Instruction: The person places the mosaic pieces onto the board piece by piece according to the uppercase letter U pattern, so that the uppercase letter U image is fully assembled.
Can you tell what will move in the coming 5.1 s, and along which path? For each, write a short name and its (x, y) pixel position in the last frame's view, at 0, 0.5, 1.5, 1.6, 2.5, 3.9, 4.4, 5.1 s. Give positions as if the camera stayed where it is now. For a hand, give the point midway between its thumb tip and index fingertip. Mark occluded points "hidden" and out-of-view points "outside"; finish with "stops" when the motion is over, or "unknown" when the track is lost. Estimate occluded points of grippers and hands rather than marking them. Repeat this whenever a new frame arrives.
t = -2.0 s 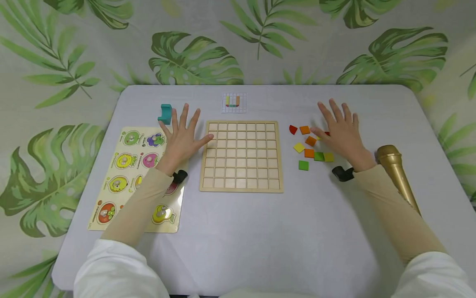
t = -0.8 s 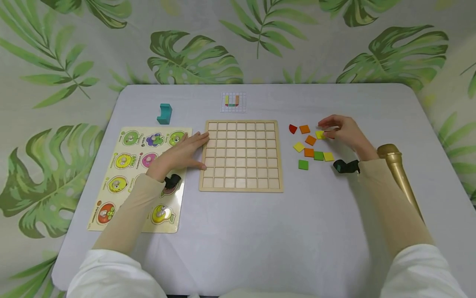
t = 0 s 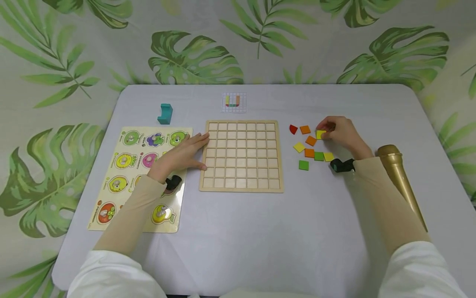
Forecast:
yellow square tile: (321, 134) (298, 128) (223, 133) stops
yellow square tile: (299, 147) (299, 147) (299, 147) (299, 147) hidden (298, 147) (296, 147) (260, 139)
right hand: (322, 133) (301, 124) (227, 131) (227, 131) (255, 128) (301, 145) (299, 144) (263, 136)

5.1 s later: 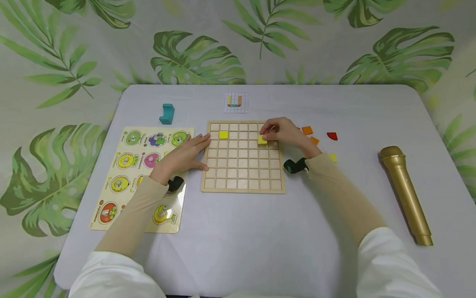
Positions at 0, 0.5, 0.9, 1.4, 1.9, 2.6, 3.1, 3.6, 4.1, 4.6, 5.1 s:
yellow square tile: (262, 140) (229, 141) (223, 143) stops
yellow square tile: (332, 157) (332, 157) (332, 157) (332, 157) (332, 157) (332, 157) (332, 157) (332, 158) (330, 155) (301, 147) (255, 143)
right hand: (264, 136) (233, 138) (228, 141) (235, 139) (278, 135) (331, 142) (334, 151) (333, 156) (332, 152) (304, 144) (258, 140)

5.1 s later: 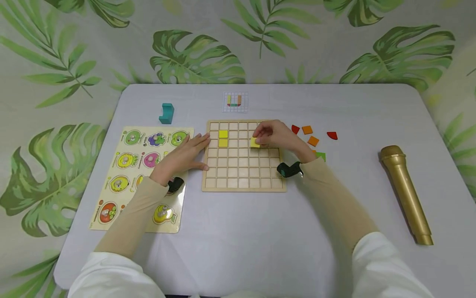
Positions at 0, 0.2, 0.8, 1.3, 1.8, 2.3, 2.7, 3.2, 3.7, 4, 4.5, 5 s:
yellow square tile: (255, 142) (242, 145) (222, 151) stops
red quarter-circle tile: (295, 129) (295, 129) (295, 129) (295, 129) (295, 129) (295, 129) (295, 129) (294, 130) (287, 130) (264, 138) (225, 159) (222, 162)
right hand: (258, 140) (244, 141) (227, 149) (230, 148) (274, 130) (304, 125) (301, 128) (296, 129) (289, 129) (267, 136) (230, 156) (226, 159)

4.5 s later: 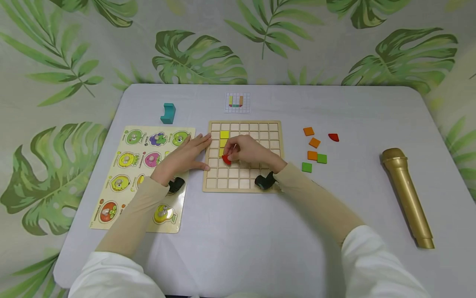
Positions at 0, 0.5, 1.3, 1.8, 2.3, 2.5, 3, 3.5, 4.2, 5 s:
green square tile: (322, 158) (322, 158) (322, 158) (322, 158) (322, 158) (322, 158) (322, 158) (322, 158) (315, 153) (251, 161)
right hand: (231, 156) (227, 159) (231, 158) (262, 146) (303, 141) (316, 142) (325, 150) (324, 156) (317, 151) (254, 159)

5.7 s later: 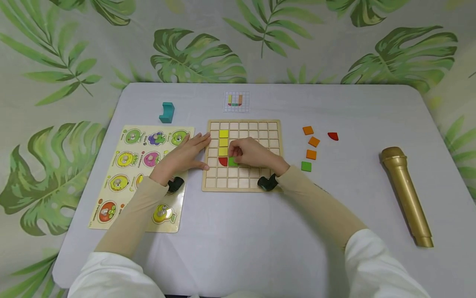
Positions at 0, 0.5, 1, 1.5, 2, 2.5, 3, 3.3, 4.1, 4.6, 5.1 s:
green square tile: (306, 166) (306, 166) (306, 166) (306, 166) (306, 166) (306, 167) (302, 166) (294, 162) (252, 161) (244, 162) (243, 162)
right hand: (236, 158) (238, 159) (266, 151) (300, 151) (309, 158) (308, 165) (304, 164) (295, 160) (253, 158) (246, 160) (246, 159)

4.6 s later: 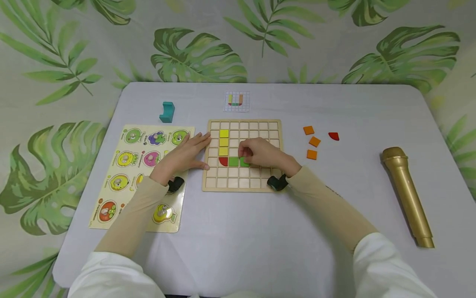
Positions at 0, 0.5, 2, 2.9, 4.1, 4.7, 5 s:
red quarter-circle tile: (334, 136) (334, 136) hidden (334, 135) (286, 141) (260, 156) (254, 163)
right hand: (246, 160) (246, 159) (328, 134) (336, 135) (288, 139) (263, 155) (256, 159)

